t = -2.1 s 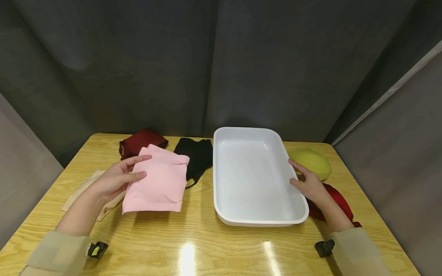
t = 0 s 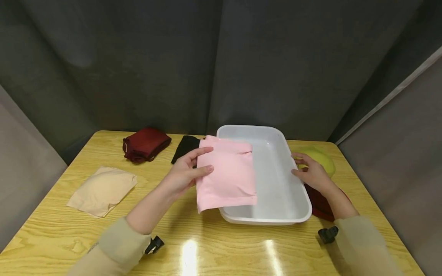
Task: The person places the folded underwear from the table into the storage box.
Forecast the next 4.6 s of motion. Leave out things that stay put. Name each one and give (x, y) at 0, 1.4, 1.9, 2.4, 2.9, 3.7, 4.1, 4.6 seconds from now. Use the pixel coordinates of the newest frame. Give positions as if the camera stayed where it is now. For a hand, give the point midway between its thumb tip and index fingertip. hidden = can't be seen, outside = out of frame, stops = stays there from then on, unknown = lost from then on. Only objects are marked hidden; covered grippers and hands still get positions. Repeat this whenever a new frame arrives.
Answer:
folded pink bra: (227, 174) (258, 186) (260, 190) (259, 193) stops
left hand: (220, 158) (257, 172) (260, 179) (257, 186) (256, 188) (258, 185) stops

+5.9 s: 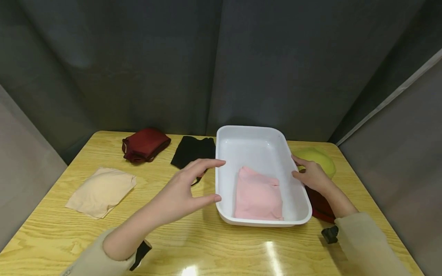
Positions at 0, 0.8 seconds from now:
left hand: (229, 180) (190, 175)

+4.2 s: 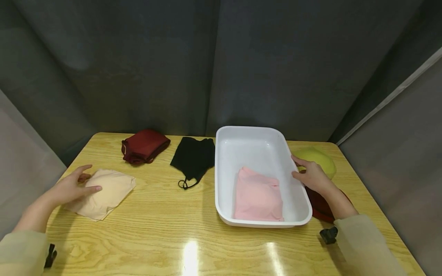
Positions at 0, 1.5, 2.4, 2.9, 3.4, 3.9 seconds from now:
folded beige bra: (101, 194) (100, 192) (98, 189) (99, 185) (101, 178) (106, 170)
left hand: (107, 175) (110, 172) (111, 172) (113, 169) (112, 161) (116, 155)

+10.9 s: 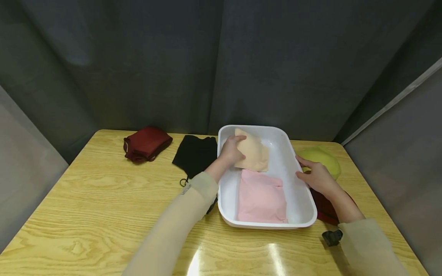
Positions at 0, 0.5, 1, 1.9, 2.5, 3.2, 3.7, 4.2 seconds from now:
left hand: (251, 147) (250, 149) (251, 151) (254, 144) (256, 143) (246, 133) (231, 133) (210, 134)

